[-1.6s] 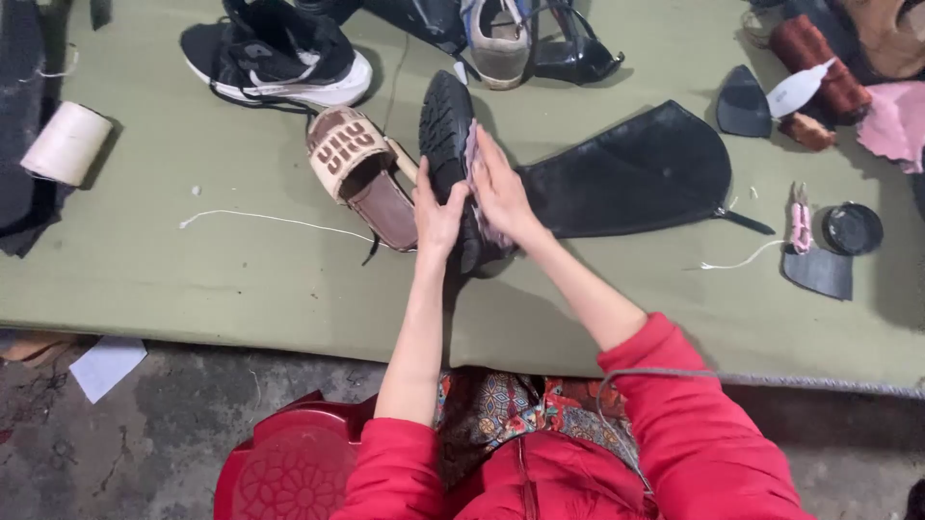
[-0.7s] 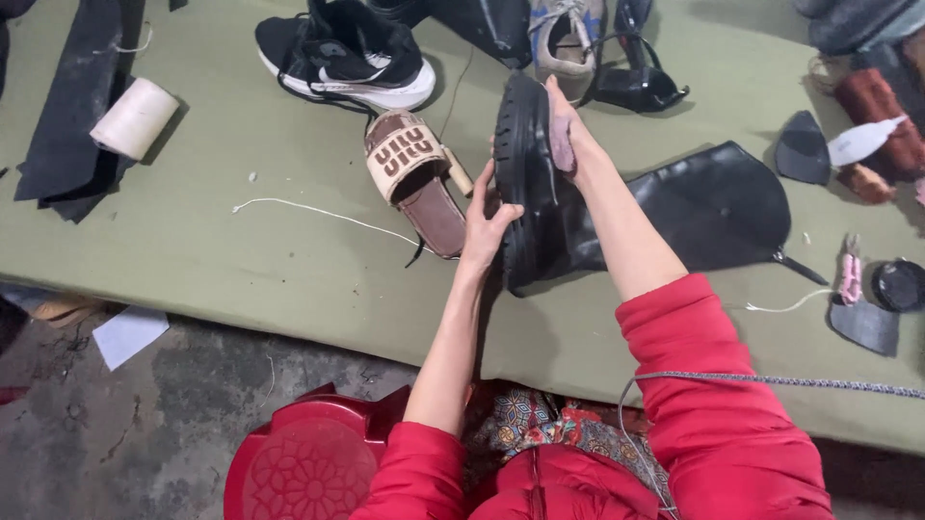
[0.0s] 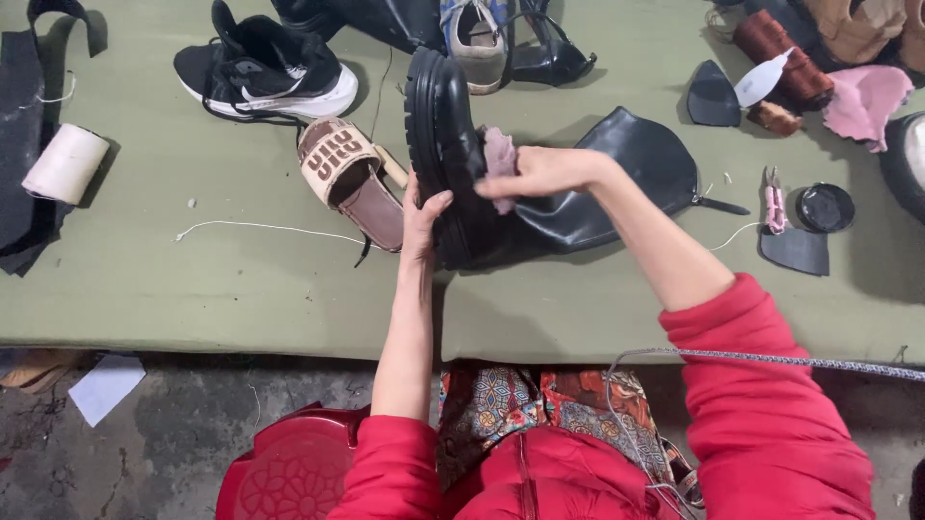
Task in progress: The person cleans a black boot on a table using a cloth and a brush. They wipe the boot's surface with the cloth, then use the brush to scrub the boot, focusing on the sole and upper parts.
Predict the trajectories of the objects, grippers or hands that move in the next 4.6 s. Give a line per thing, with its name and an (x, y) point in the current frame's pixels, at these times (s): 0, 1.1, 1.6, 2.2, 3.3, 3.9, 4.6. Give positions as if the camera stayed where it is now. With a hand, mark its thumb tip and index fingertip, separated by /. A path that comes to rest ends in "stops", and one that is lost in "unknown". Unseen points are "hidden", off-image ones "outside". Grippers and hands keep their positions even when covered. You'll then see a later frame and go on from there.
tall black leather boot: (538, 214) (538, 157) (567, 137) (532, 153) (543, 150) (536, 155) (549, 151)
mauve wiping cloth: (499, 162) (597, 206) (514, 161) (455, 171) (512, 159) (582, 133) (519, 156)
left hand: (454, 193)/(423, 147) (444, 215)/(472, 192) (451, 165)/(422, 143) stops
right hand: (471, 192)/(495, 212) (662, 191)/(627, 163) (500, 190)/(519, 116) (464, 176)/(445, 147) (492, 175)/(474, 137) (572, 134)/(563, 88) (487, 161)/(492, 125)

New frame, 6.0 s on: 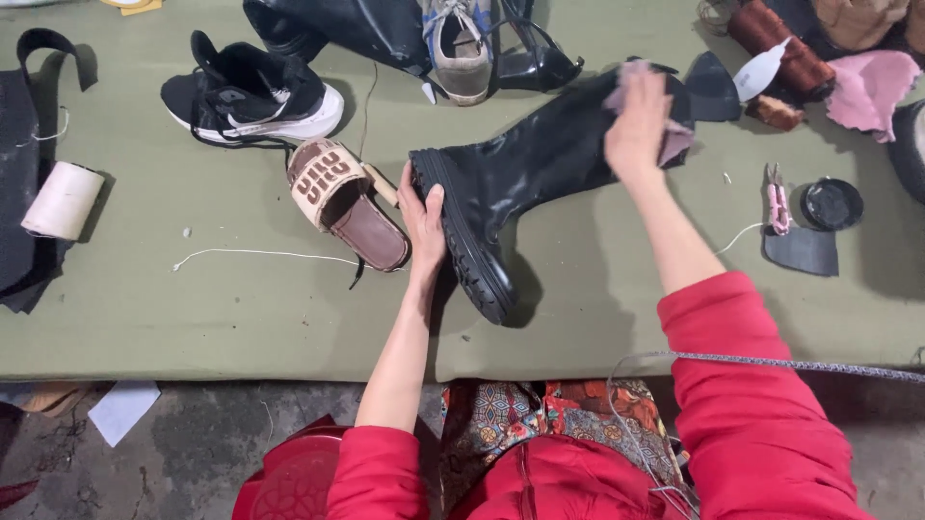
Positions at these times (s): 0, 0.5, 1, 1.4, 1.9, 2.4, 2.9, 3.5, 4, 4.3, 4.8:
mauve wiping cloth: (647, 116) (493, 147) (662, 90) (492, 165) (524, 150) (654, 105) (461, 182) (619, 155) (622, 137) (456, 168) (518, 155)
right hand: (637, 121)/(627, 73) (500, 155)/(481, 123) (673, 115)/(682, 53) (503, 174)/(490, 144) (518, 162)/(488, 134) (647, 121)/(649, 73) (478, 205)/(464, 173) (622, 179)/(623, 134) (649, 154)/(650, 105) (472, 192)/(439, 153) (538, 153)/(519, 122)

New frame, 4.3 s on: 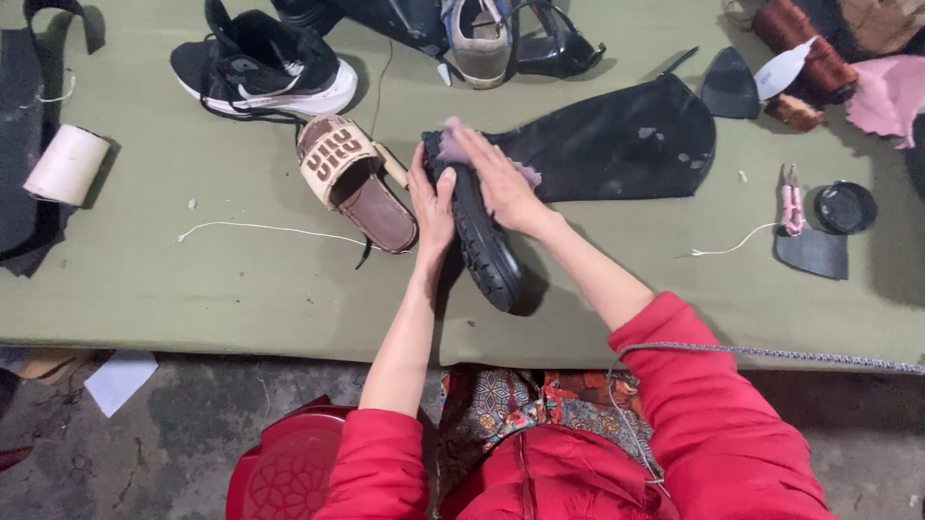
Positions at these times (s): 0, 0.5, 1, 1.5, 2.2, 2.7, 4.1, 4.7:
mauve wiping cloth: (470, 150) (533, 142) (618, 106) (669, 107) (587, 150) (557, 170) (538, 132) (450, 197)
right hand: (485, 176)/(454, 134) (553, 140)/(536, 107) (592, 154)/(629, 62) (648, 153)/(676, 89) (574, 178)/(584, 145) (543, 203)/(558, 165) (534, 184)/(525, 109) (483, 223)/(460, 192)

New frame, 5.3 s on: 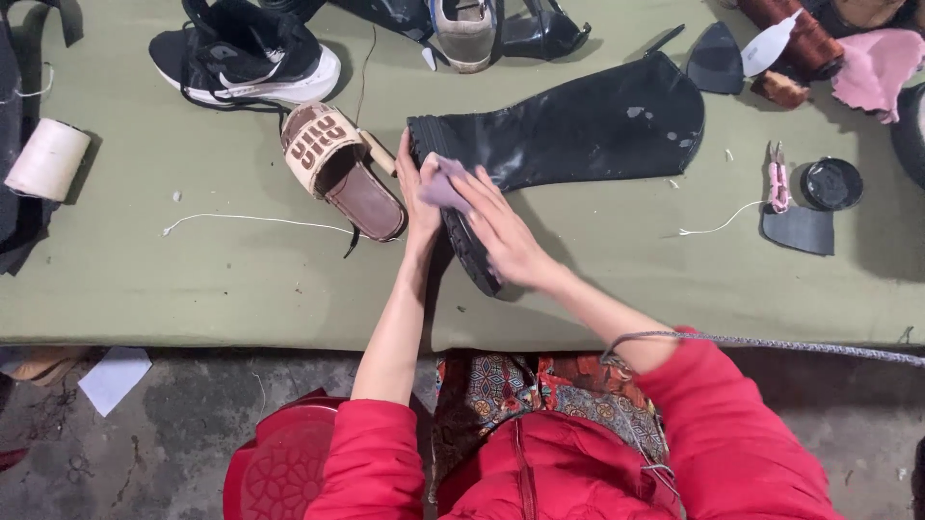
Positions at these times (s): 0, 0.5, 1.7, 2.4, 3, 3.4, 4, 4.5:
mauve wiping cloth: (448, 186) (449, 112) (537, 121) (691, 95) (647, 94) (552, 112) (654, 88) (693, 95)
right hand: (470, 215)/(450, 179) (448, 128)/(445, 102) (539, 162)/(517, 124) (657, 118)/(703, 84) (634, 128)/(645, 90) (508, 158)/(500, 121) (597, 110)/(613, 74) (675, 94)/(670, 83)

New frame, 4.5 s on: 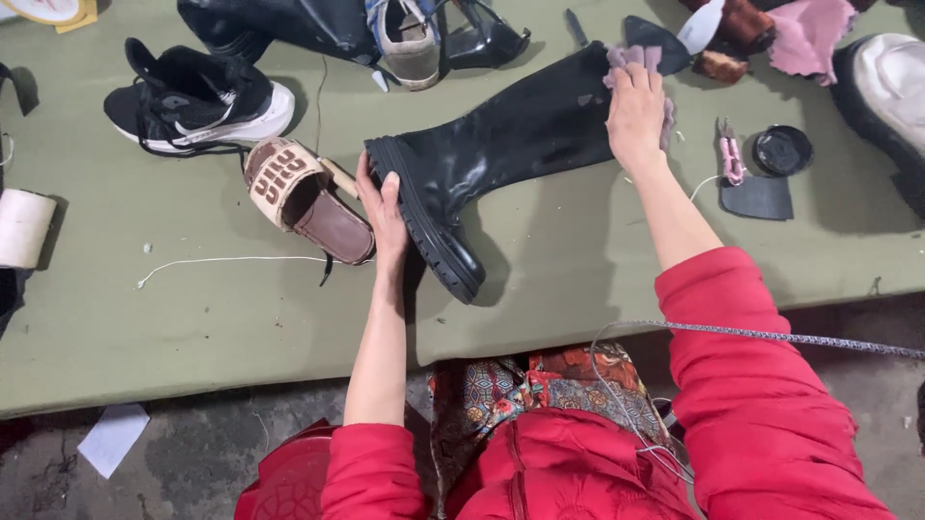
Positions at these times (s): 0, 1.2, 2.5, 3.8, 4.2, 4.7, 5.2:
mauve wiping cloth: (637, 81) (700, 92) (603, 119) (621, 74) (532, 132) (470, 130) (629, 88)
left hand: (389, 176)/(364, 154) (402, 186)/(361, 161) (412, 177)/(365, 151) (406, 187)/(366, 158) (408, 185)/(367, 156) (413, 177)/(365, 153) (415, 174)/(364, 149)
right hand: (621, 83)/(615, 72) (696, 130)/(695, 97) (601, 153)/(596, 129) (603, 114)/(607, 67) (528, 134)/(527, 86) (483, 182)/(456, 145) (611, 143)/(613, 99)

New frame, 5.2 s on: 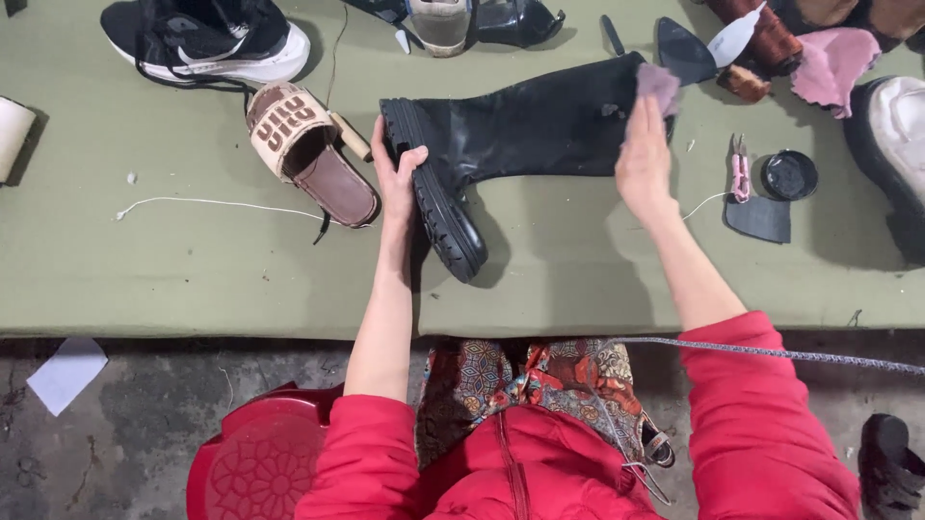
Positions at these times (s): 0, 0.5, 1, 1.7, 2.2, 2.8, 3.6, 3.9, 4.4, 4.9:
mauve wiping cloth: (658, 91) (492, 120) (647, 116) (487, 88) (644, 67) (673, 105) (492, 144) (576, 142) (662, 144) (510, 147)
right hand: (629, 144)/(640, 100) (493, 169)/(479, 135) (649, 160)/(648, 120) (490, 138)/(471, 97) (628, 125)/(626, 71) (652, 149)/(664, 109) (500, 168)/(488, 136) (584, 164)/(578, 137) (675, 175)/(671, 132) (539, 164)/(509, 136)

